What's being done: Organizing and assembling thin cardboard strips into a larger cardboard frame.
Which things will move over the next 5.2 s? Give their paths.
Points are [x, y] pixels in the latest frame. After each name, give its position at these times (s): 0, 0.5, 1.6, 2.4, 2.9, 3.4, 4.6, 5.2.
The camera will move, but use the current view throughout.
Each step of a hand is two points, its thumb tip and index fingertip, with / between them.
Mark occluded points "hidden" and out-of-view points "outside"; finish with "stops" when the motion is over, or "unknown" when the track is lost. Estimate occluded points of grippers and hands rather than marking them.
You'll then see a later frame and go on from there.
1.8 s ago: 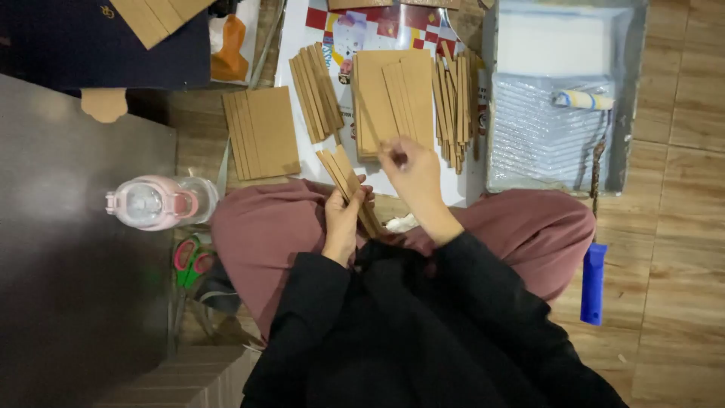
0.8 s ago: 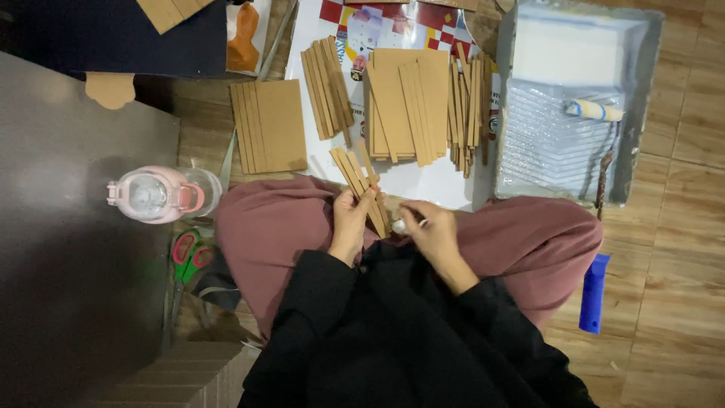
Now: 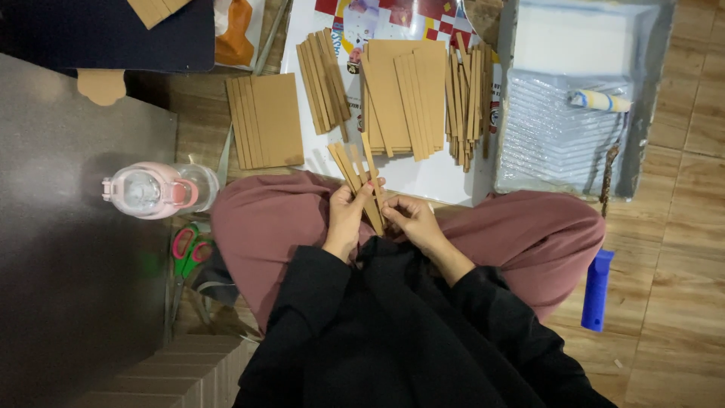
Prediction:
thin cardboard strip: [373, 177] [372, 177] [377, 101] [379, 104] [379, 104] [379, 104] [379, 104] hidden
thin cardboard strip: hidden hidden hidden [372, 181] [368, 181] [372, 180] [370, 179] [392, 90]
left hand: [375, 179]/[374, 179] [380, 180]/[372, 182] [366, 181]/[366, 174] [373, 180]/[366, 175] [369, 179]/[364, 175] [369, 175]/[371, 176] [370, 178]/[366, 177] [351, 175]/[363, 165]
right hand: [382, 206]/[381, 207] [379, 209]/[382, 207] [397, 135]/[396, 131] [384, 216]/[386, 210] [381, 216]/[383, 214] [385, 213]/[382, 211] [383, 214]/[385, 209] [403, 132]/[404, 116]

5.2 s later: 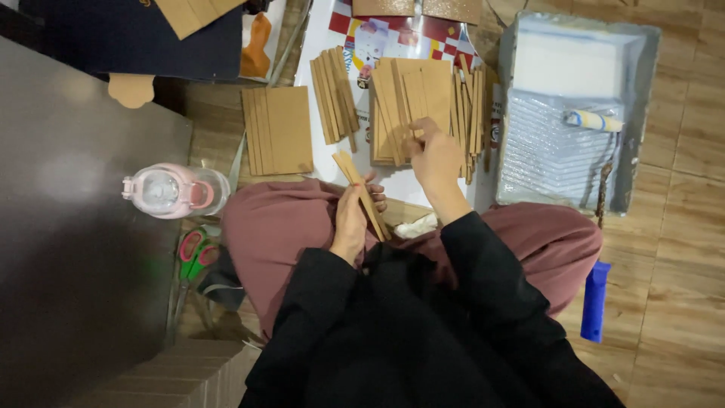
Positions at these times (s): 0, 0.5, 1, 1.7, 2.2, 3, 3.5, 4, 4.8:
thin cardboard strip: [403, 104] [394, 107] [393, 114] [393, 114] [393, 114] hidden hidden hidden hidden
thin cardboard strip: hidden hidden hidden hidden hidden [373, 185] [377, 185] [390, 181] [399, 107]
right hand: [413, 143]/[413, 128] [408, 149]/[406, 133] [416, 153]/[414, 142] [386, 222]/[389, 217] [384, 220]/[387, 222] [393, 209]/[387, 211] [382, 218]/[385, 211] [385, 215]/[388, 211] [411, 145]/[413, 136]

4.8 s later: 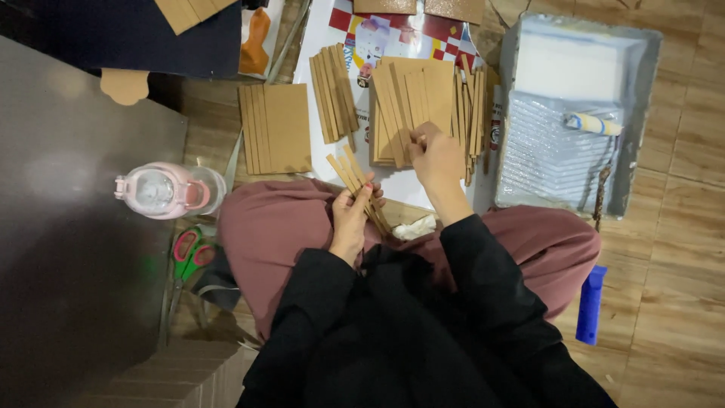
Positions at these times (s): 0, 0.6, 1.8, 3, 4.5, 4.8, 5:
thin cardboard strip: hidden hidden [370, 183] [429, 103] [424, 114] stops
left hand: [370, 186]/[370, 176] [366, 185]/[371, 175] [371, 188]/[366, 179] [360, 181]/[369, 175] stops
right hand: [413, 147]/[414, 138] [432, 154]/[431, 144] [386, 214]/[384, 214] [442, 147]/[443, 135] [428, 138]/[433, 127] [428, 137]/[430, 130] [399, 189]/[399, 187]

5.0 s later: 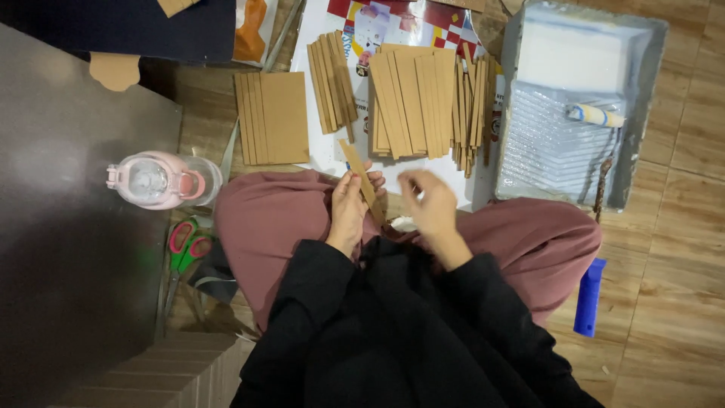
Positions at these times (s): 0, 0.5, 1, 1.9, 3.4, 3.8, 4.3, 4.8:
thin cardboard strip: hidden hidden hidden [374, 178] [423, 100] stops
left hand: [358, 176]/[367, 164] [361, 176]/[367, 165] [371, 180]/[370, 172] stops
right hand: [400, 180]/[400, 178] [377, 213]/[381, 210] [385, 204]/[383, 201] [392, 199]/[392, 195] [425, 123]/[425, 114] [420, 126]/[418, 119] [448, 118]/[444, 106] [385, 214]/[384, 212]

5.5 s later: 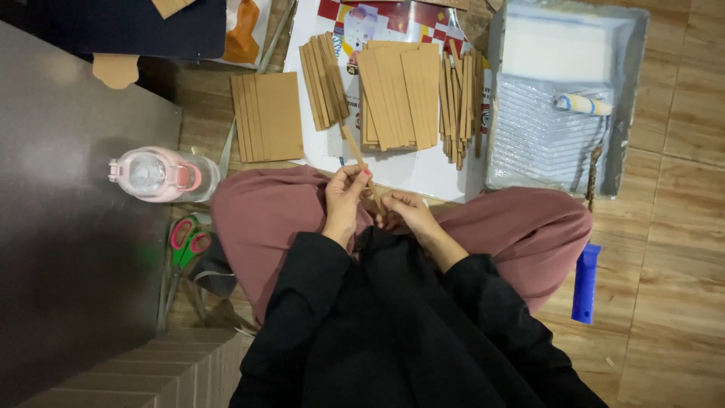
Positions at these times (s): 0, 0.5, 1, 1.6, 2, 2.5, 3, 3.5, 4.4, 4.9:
thin cardboard strip: [362, 168] [377, 175] [408, 91] [402, 91] hidden hidden hidden hidden hidden hidden
bunch of thin cardboard strips: hidden hidden hidden hidden hidden hidden [354, 122] [346, 124] [348, 115] [371, 111]
left hand: [366, 170]/[363, 168] [366, 168]/[368, 167] [360, 169]/[364, 162] [348, 139]/[349, 131] [365, 113]/[359, 101] [362, 133]/[358, 129] [357, 136]/[354, 132] [359, 115]/[353, 128] [344, 131]/[342, 123] [370, 123]/[368, 112]
right hand: [381, 196]/[378, 204] [383, 191]/[385, 188] [417, 120]/[419, 108] [411, 120]/[412, 109] [405, 122]/[405, 110] [396, 133]/[396, 119] stops

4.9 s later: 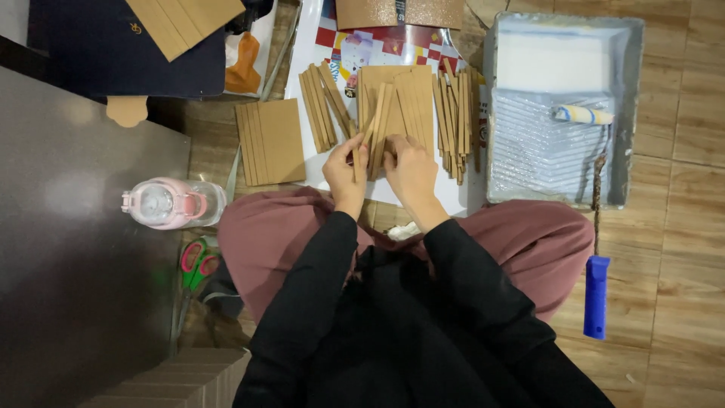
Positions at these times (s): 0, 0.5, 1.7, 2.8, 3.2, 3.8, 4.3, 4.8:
bunch of thin cardboard strips: [365, 134] [366, 127] [363, 142] [378, 130] [364, 126] [349, 136] [396, 123] [411, 130]
left hand: [364, 145]/[361, 134] [357, 143]/[356, 132] [350, 183]/[363, 141] [380, 143]/[356, 124] [382, 135]/[359, 128] [359, 155]/[340, 136] [394, 131]/[396, 114] [409, 146]/[402, 126]
right hand: [388, 155]/[389, 141] [388, 156]/[389, 143] [398, 123]/[401, 117] [420, 135]/[431, 120] [374, 151]/[374, 136] [370, 165]/[362, 149] [374, 145]/[385, 121] [392, 135]/[390, 123]

